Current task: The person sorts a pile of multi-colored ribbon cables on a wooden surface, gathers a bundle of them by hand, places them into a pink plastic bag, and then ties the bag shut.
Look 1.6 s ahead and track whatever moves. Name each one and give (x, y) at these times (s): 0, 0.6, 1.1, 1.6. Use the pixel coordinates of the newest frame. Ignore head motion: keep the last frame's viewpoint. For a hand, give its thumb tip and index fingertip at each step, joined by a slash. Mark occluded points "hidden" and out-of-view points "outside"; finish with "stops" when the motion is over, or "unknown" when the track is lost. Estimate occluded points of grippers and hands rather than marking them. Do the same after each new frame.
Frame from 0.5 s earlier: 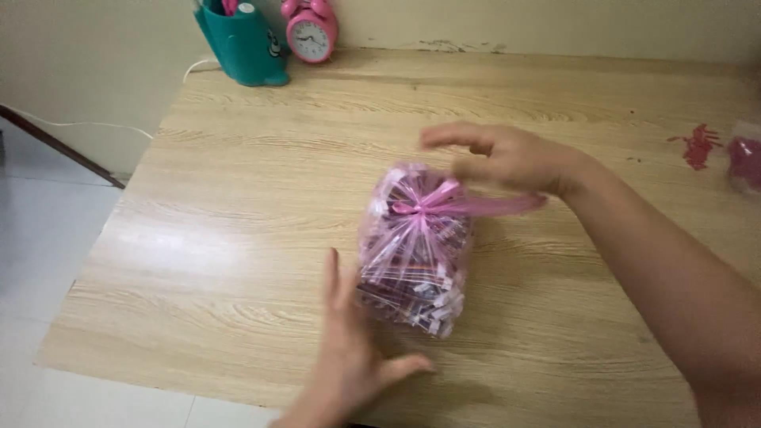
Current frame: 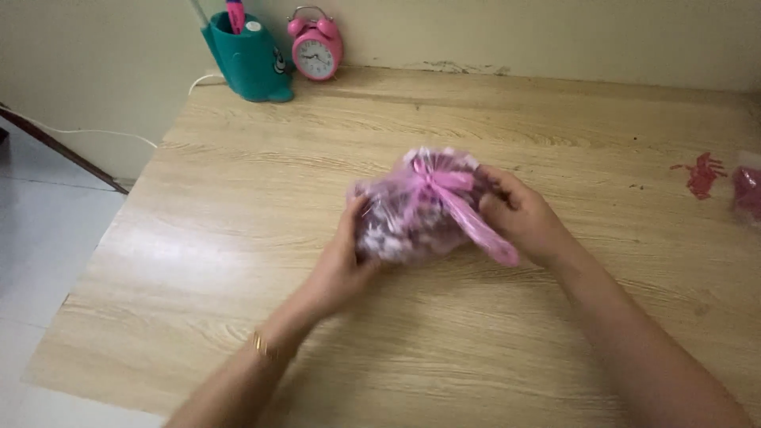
tied pink plastic bag of cables: (419, 209) (481, 65) (484, 61) (482, 82)
left hand: (394, 267)/(368, 194) (432, 120)/(432, 73) (479, 122)/(478, 73) (426, 210)/(438, 169)
right hand: (469, 220)/(471, 177) (503, 82)/(535, 56) (463, 108)/(500, 58) (528, 194)/(552, 145)

